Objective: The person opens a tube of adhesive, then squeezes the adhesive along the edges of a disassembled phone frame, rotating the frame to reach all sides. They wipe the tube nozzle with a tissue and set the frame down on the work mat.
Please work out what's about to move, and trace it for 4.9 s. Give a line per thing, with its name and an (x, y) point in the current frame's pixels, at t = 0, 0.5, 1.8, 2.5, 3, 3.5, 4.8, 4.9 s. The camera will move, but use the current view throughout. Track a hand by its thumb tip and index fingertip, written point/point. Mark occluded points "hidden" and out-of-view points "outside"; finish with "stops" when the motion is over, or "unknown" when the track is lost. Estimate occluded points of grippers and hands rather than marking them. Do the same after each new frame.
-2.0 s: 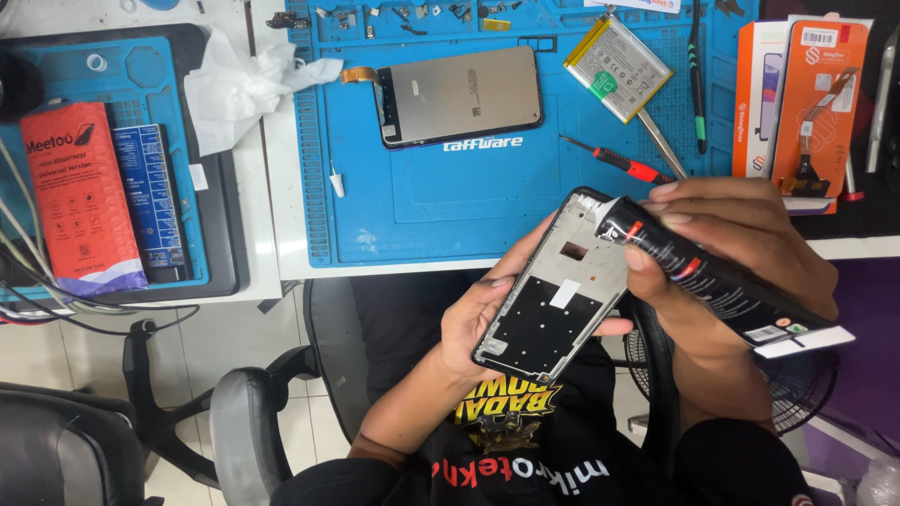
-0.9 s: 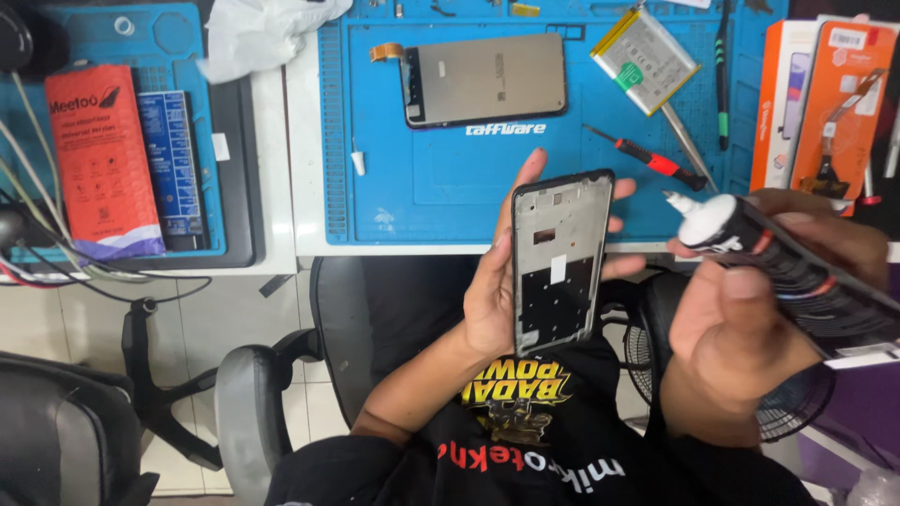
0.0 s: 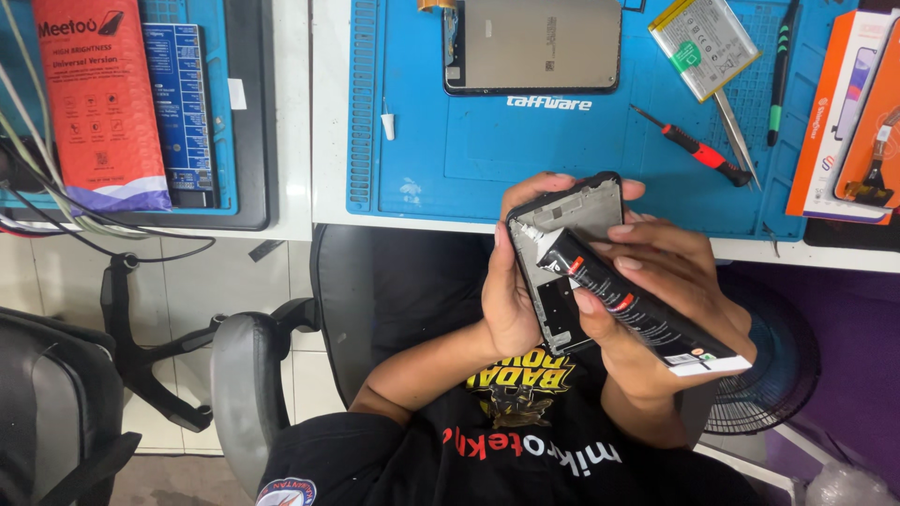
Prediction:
black adhesive tube: (633, 306) (629, 300) (639, 302) (647, 299) (638, 302) (655, 297) (673, 290) (663, 295)
left hand: (495, 222)/(567, 188) (496, 222)/(569, 188) (489, 226)/(591, 176) (489, 227)/(588, 177) stops
right hand: (572, 289)/(624, 257) (569, 279)/(621, 251) (582, 275)/(633, 256) (591, 273)/(639, 256) (593, 275)/(641, 257) (601, 262)/(645, 248) (620, 258)/(670, 242) (616, 261)/(664, 248)

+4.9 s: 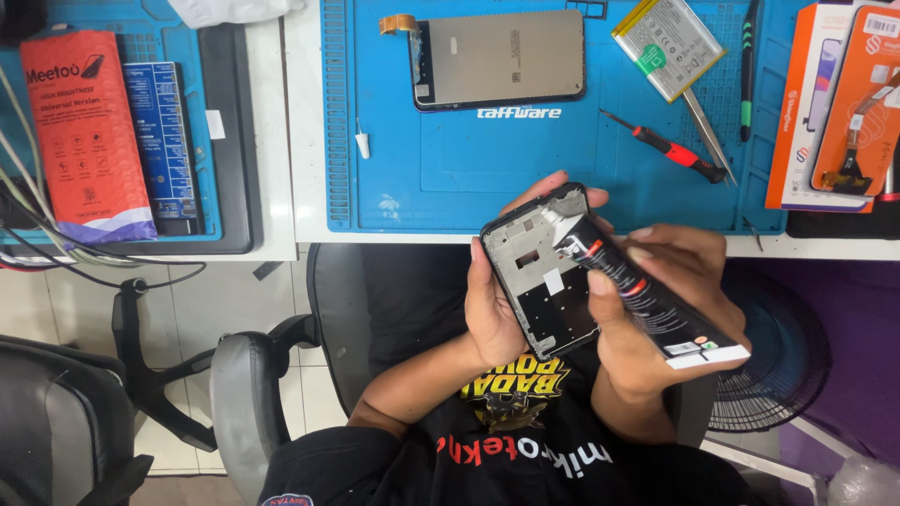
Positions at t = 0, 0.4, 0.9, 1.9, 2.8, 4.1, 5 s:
disassembled phone frame: (547, 273) (548, 273) (547, 273) (547, 274) (544, 272) (602, 232) (630, 203)
black adhesive tube: (644, 292) (644, 292) (663, 283) (662, 287) (683, 284) (827, 162) (684, 334)
left hand: (466, 235)/(559, 181) (468, 235)/(561, 181) (467, 234)/(558, 179) (467, 237)/(557, 182) (462, 234)/(550, 175) (484, 174)/(593, 160) (546, 189)/(620, 170)
right hand: (595, 261)/(642, 245) (595, 261)/(642, 245) (611, 255)/(656, 238) (615, 258)/(661, 240) (637, 258)/(692, 244) (842, 177)/(790, 145) (609, 334)/(654, 283)

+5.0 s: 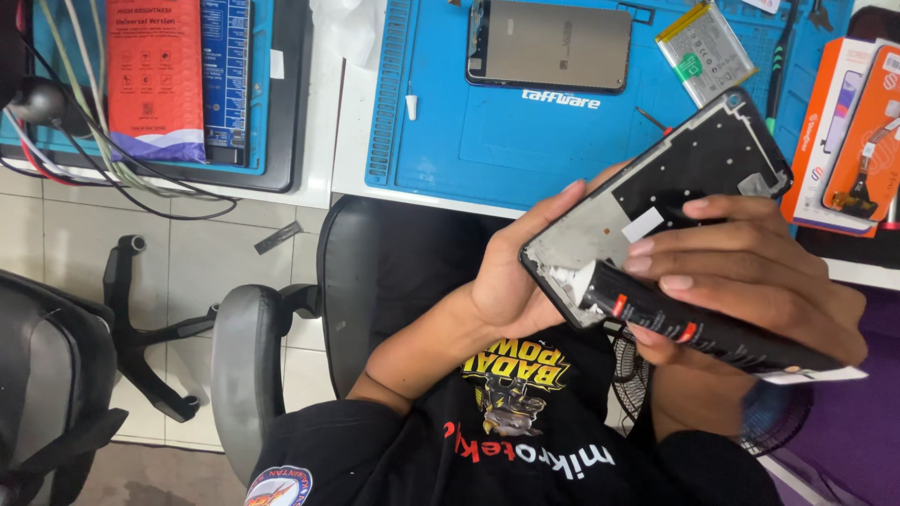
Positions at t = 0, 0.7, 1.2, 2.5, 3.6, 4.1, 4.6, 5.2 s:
black adhesive tube: (703, 329) (673, 316) (656, 315) (669, 312) (663, 309) (686, 299) (683, 301) (680, 304)
left hand: (574, 187)/(646, 179) (574, 197)/(639, 216) (577, 198)/(639, 207) (570, 204)/(632, 206) (565, 202)/(631, 204) (560, 206)/(624, 222) (560, 206)/(617, 227) (557, 208)/(617, 227)
right hand: (627, 325)/(679, 277) (615, 328)/(650, 269) (601, 323)/(634, 271) (603, 318)/(645, 269) (607, 306)/(651, 264) (617, 293)/(667, 259) stops

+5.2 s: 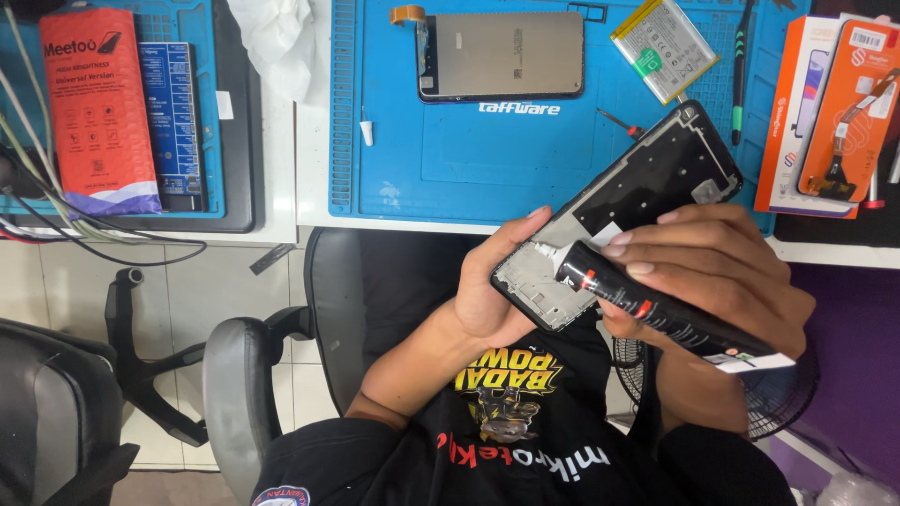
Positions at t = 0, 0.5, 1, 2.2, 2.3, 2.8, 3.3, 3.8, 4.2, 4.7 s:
disassembled phone frame: (616, 218) (614, 220) (612, 222) (608, 225) (609, 226) (604, 227) stops
black adhesive tube: (658, 308) (684, 290) (662, 306) (708, 281) (695, 291) (706, 279) (698, 287) (714, 278) (723, 273) (717, 278)
left hand: (533, 213)/(595, 227) (530, 215)/(597, 226) (529, 214)/(594, 225) (526, 217)/(608, 225) (528, 212)/(607, 227) (525, 216)/(609, 221) (527, 214)/(610, 219) (523, 218)/(606, 226) (523, 216)/(609, 220) (525, 216)/(612, 221)
right hand: (597, 299)/(642, 264) (614, 298)/(662, 259) (605, 305)/(650, 267) (632, 273)/(688, 240) (617, 278)/(670, 244) (635, 271)/(685, 245) (627, 275)/(680, 247) (637, 270)/(691, 236) (647, 268)/(697, 239) (649, 266)/(704, 237)

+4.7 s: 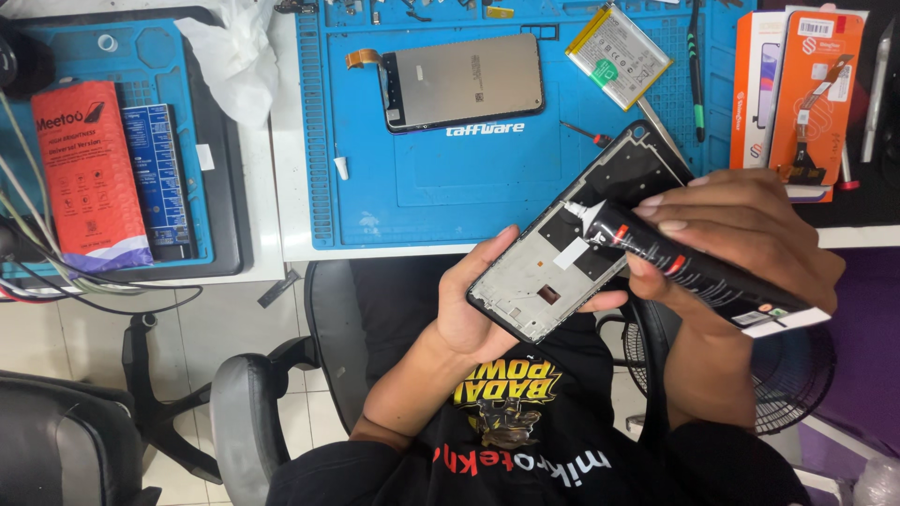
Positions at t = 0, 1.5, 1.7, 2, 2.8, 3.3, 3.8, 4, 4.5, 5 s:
disassembled phone frame: (584, 233) (579, 238) (579, 238) (578, 238) (576, 241) (577, 278) (558, 271) (560, 282) (561, 289) (564, 292)
black adhesive tube: (693, 270) (707, 260) (695, 275) (705, 268) (705, 265) (824, 295) (733, 250) (729, 264) (695, 295) (695, 294)
left hand: (506, 225)/(593, 221) (500, 231)/(584, 224) (500, 232)/(585, 226) (498, 233)/(581, 226) (501, 232)/(585, 225) (502, 250)/(608, 242) (503, 234)/(585, 239) (510, 253)/(588, 258) (511, 262)/(584, 273) (515, 267)/(583, 265)
right hand: (627, 263)/(677, 230) (632, 256)/(683, 223) (628, 267)/(677, 234) (632, 261)/(681, 231) (636, 254)/(688, 228) (797, 326)/(827, 247) (665, 261)/(706, 204) (647, 265)/(685, 215) (628, 304)/(647, 252) (619, 304)/(646, 251)

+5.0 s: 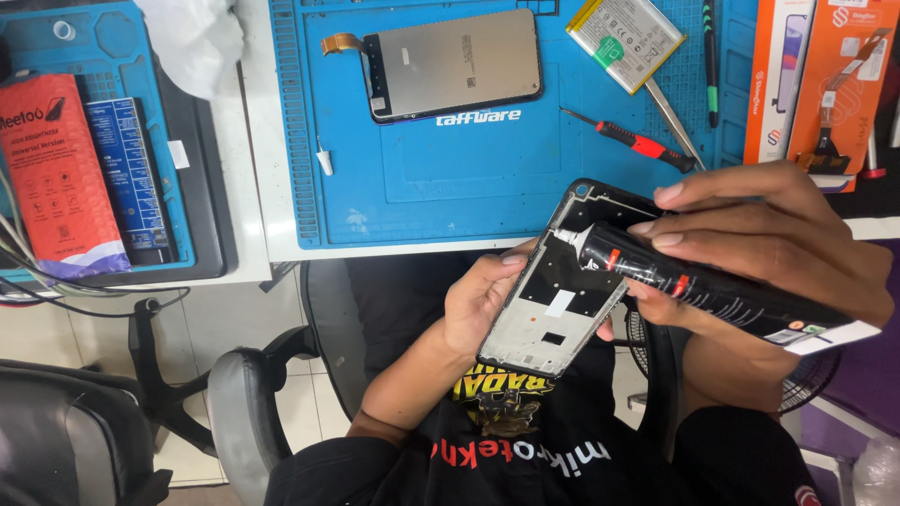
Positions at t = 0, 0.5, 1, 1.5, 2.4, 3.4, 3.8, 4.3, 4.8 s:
black adhesive tube: (710, 288) (701, 292) (715, 280) (709, 286) (717, 281) (734, 277) (739, 275) (737, 275) (805, 265)
left hand: (518, 256)/(590, 253) (518, 257)/(590, 252) (517, 259)/(593, 251) (517, 260)/(591, 251) (517, 261)/(593, 250) (519, 260)/(600, 245) (520, 261)/(600, 245) (517, 262)/(600, 241) (517, 253)/(604, 232)
right hand: (628, 297)/(659, 243) (633, 298)/(666, 245) (638, 292)/(672, 239) (636, 290)/(671, 240) (636, 285)/(667, 235) (645, 267)/(697, 224) (644, 262)/(705, 219) (644, 258)/(709, 219) (713, 243)/(806, 195)

